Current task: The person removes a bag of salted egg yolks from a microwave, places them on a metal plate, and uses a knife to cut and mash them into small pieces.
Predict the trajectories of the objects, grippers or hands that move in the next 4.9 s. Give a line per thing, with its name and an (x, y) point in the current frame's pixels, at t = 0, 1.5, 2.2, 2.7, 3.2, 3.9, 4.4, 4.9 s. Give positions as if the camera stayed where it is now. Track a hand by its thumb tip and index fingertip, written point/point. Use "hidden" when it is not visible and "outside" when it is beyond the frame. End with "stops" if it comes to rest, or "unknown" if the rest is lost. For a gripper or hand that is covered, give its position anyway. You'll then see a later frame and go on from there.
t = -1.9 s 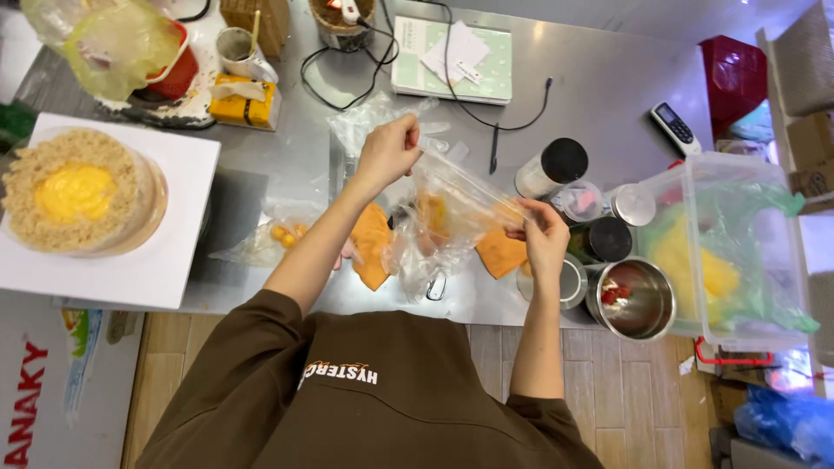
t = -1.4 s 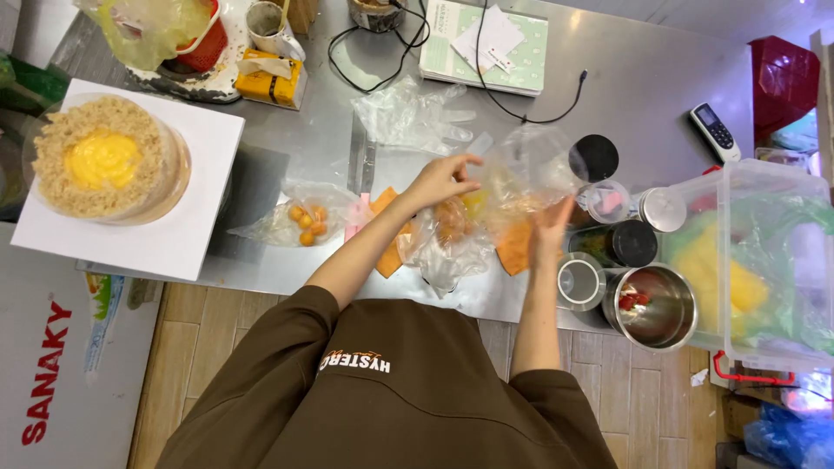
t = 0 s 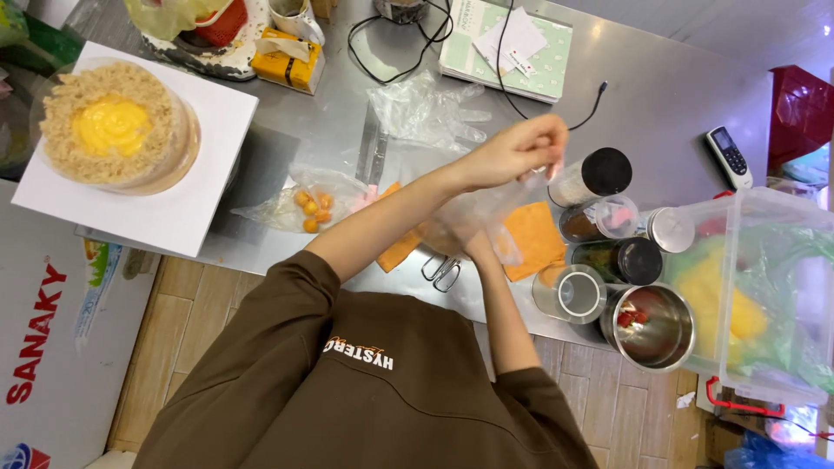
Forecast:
crumpled clear plastic bag with orange contents: (472, 211) (404, 306) (199, 333) (62, 419) outside outside outside outside
left hand: (560, 153)/(554, 156) (484, 310)/(491, 199) (129, 352)/(159, 340) outside outside outside outside outside
right hand: (463, 206)/(458, 197) (461, 252)/(457, 222) (177, 298)/(188, 303) outside outside outside outside (17, 228)/(29, 225)

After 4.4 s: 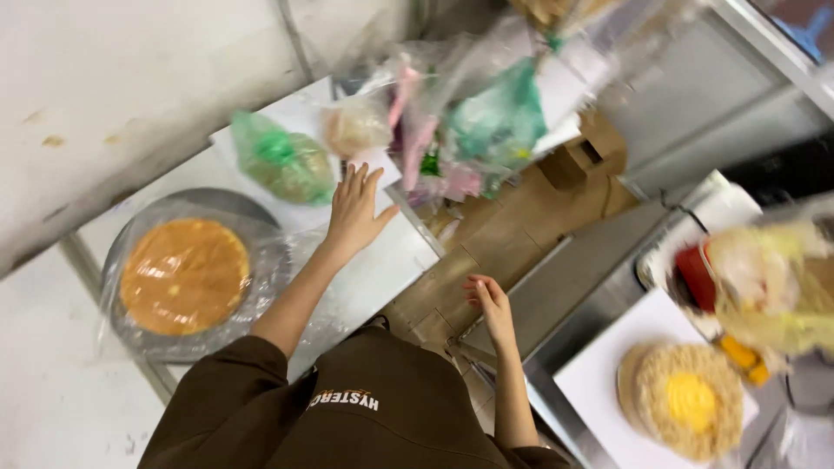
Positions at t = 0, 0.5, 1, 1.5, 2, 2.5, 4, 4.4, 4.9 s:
metal scissors: outside outside outside outside hidden hidden outside outside (761, 444)
left hand: (396, 208)/(380, 171) (595, 434)/(610, 411) outside outside outside outside outside outside outside/(675, 448)
right hand: (480, 281)/(470, 276) (546, 412)/(542, 403) outside outside outside outside outside outside outside/(719, 467)

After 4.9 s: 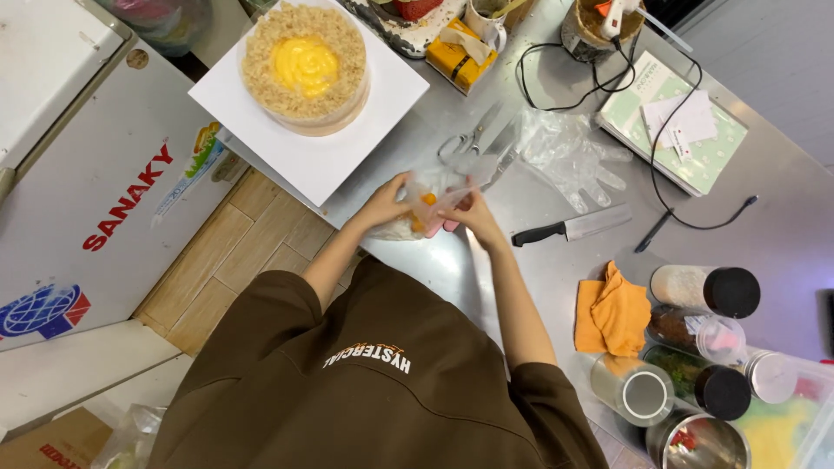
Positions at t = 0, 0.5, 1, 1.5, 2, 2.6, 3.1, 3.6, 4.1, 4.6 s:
clear piping bag of salted egg yolks: (424, 208) (522, 227) (555, 284) (537, 261) (510, 277) (509, 278) (508, 274) (501, 271) (499, 271) (559, 235)
black-handled knife: (571, 228) (571, 228) (571, 228) (571, 228) (571, 228) (571, 228) (571, 228) (574, 222) (601, 213) (602, 303)
left hand: (415, 202)/(407, 174) (509, 189)/(514, 181) (573, 228)/(570, 226) (490, 262)/(507, 237) (475, 287)/(480, 240) (504, 253)/(491, 244) (497, 285)/(519, 269) (461, 269)/(476, 254) (455, 270)/(481, 268) (520, 228)/(530, 228)
right hand: (445, 211)/(457, 184) (544, 240)/(522, 214) (552, 298)/(553, 281) (566, 277)/(574, 261) (531, 289)/(564, 297) (570, 283)/(576, 289) (501, 283)/(530, 267) (554, 237)/(564, 222) (571, 223)/(591, 220) (559, 334)/(597, 322)

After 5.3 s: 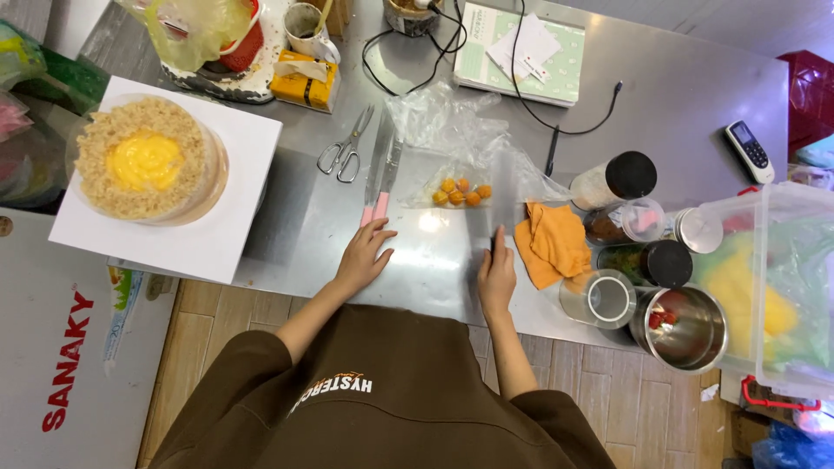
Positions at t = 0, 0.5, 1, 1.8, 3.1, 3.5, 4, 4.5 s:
black-handled knife: (500, 212) (489, 221) (392, 228) hidden hidden hidden hidden (340, 203)
round metal plate: hidden hidden outside outside outside outside outside (133, 371)
left hand: (390, 252)/(392, 235) (387, 266)/(389, 252) (336, 303)/(335, 289) outside outside outside outside (30, 344)/(44, 332)
right hand: (486, 255)/(499, 231) (488, 263)/(494, 238) (397, 267)/(397, 244) (15, 359)/(20, 348) outside outside outside (181, 426)/(193, 397)

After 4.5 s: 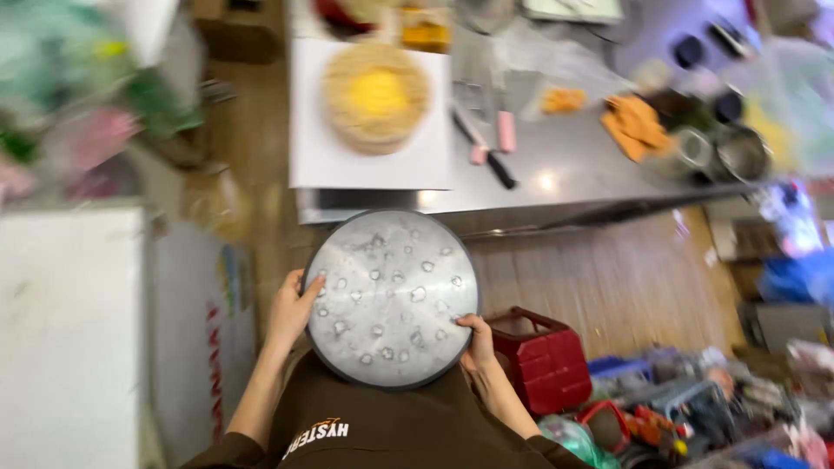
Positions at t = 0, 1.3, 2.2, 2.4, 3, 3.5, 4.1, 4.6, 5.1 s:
clear piping bag of salted egg yolks: (566, 99) (591, 98) (597, 81) (636, 113) (625, 118) stops
round metal plate: (390, 298) (638, 158) (607, 128) (610, 118) stops
clear plastic glove: (534, 52) (534, 52) (534, 52) (534, 52) (534, 52) (545, 53) (545, 58) (546, 61) (552, 50)
loose salted egg yolk: hidden hidden hidden (576, 55) (576, 55) (576, 55) (562, 54) (551, 66) hidden
left hand: (325, 280)/(317, 276) (590, 120)/(610, 92) (593, 90)/(608, 77) (619, 136)/(633, 112) (586, 105)/(572, 87) (548, 52)/(539, 27) (547, 63)/(543, 46) (548, 55)/(542, 49) (559, 77)/(569, 37)
right hand: (463, 323)/(447, 308) (686, 194)/(661, 188) (658, 130)/(629, 133) (679, 118)/(655, 117) (676, 49)/(660, 53) (582, 74)/(588, 53) (576, 40)/(573, 44) (571, 40)/(566, 42) (570, 41)/(563, 49)

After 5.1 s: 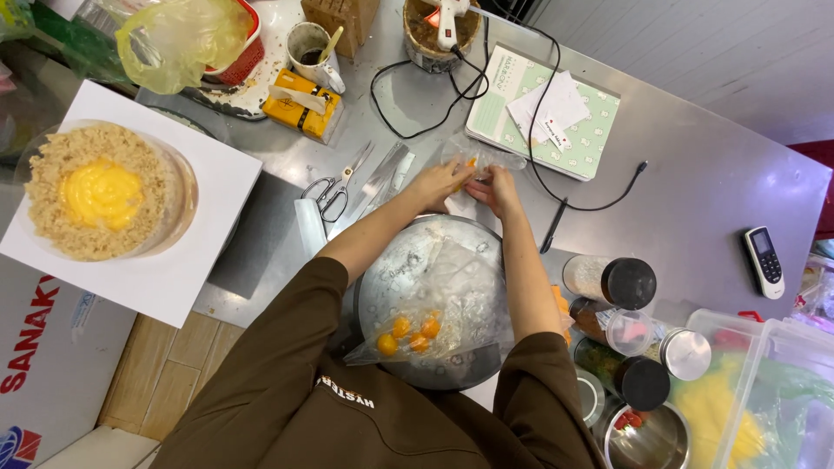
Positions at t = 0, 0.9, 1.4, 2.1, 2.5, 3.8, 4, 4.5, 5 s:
clear piping bag of salted egg yolks: (430, 326) (430, 326) (430, 326) (437, 349) (432, 351) (440, 323) (442, 317) (432, 303) (431, 304)
clear plastic glove: (472, 164) (491, 173) (575, 298) (582, 345) (535, 318) (546, 299) stops
left hand: (449, 207)/(474, 167) (481, 176)/(484, 166) (548, 304)/(571, 294) (489, 334)/(485, 335) (470, 333)/(471, 335) (390, 305)/(399, 276) (387, 311)/(399, 288) (395, 331)/(406, 293) (336, 310)/(317, 311)
right hand: (489, 165)/(482, 169) (498, 179)/(505, 172) (582, 292)/(555, 247) (586, 377)/(574, 326) (524, 344)/(533, 303) (517, 348)/(521, 344) (545, 355)/(560, 340) (424, 322)/(452, 281) (430, 320)/(457, 283)

